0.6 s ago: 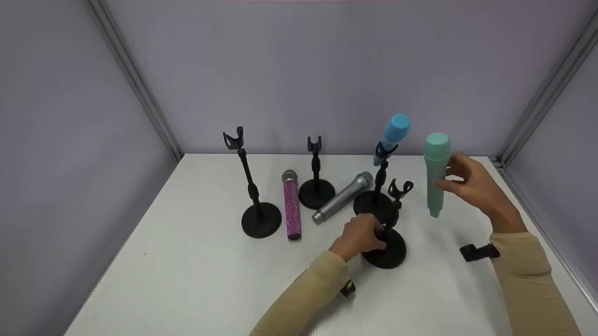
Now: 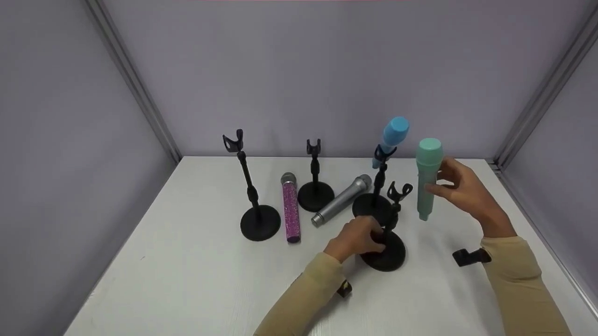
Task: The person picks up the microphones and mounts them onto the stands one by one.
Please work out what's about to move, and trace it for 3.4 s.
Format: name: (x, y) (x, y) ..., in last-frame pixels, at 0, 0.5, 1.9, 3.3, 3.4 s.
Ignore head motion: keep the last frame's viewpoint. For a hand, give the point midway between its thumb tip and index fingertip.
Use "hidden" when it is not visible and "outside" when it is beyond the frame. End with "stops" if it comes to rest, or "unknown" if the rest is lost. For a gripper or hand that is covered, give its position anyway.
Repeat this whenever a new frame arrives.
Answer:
mint green microphone: (427, 177) (422, 173) (405, 172) (401, 181) (400, 181)
right hand: (424, 173) (417, 169) (395, 185) (390, 189) (389, 188)

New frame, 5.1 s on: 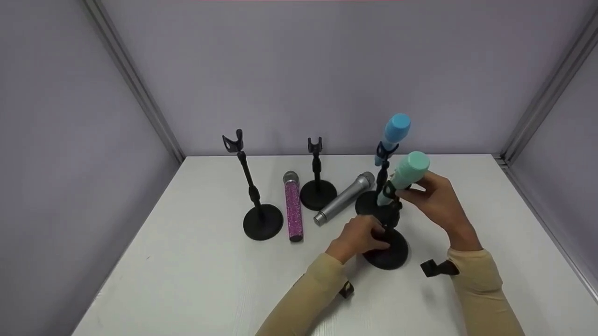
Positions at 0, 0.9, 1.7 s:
mint green microphone: (404, 177) (400, 180) (389, 175)
black microphone stand: (392, 222) (389, 222) (379, 221)
right hand: (397, 184) (395, 187) (379, 208)

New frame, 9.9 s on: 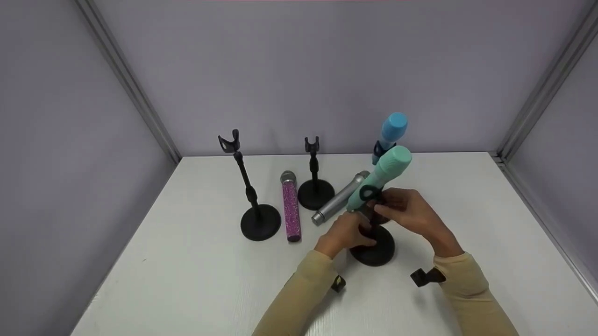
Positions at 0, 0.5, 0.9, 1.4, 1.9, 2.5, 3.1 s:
mint green microphone: (381, 175) (387, 173) (388, 171) (387, 165) (392, 155) (395, 148) (398, 139)
black microphone stand: (377, 220) (377, 220) (377, 219) (378, 216) (380, 211) (380, 207) (382, 203)
right hand: (372, 206) (375, 207) (375, 205) (376, 198) (378, 191) (380, 185) (383, 180)

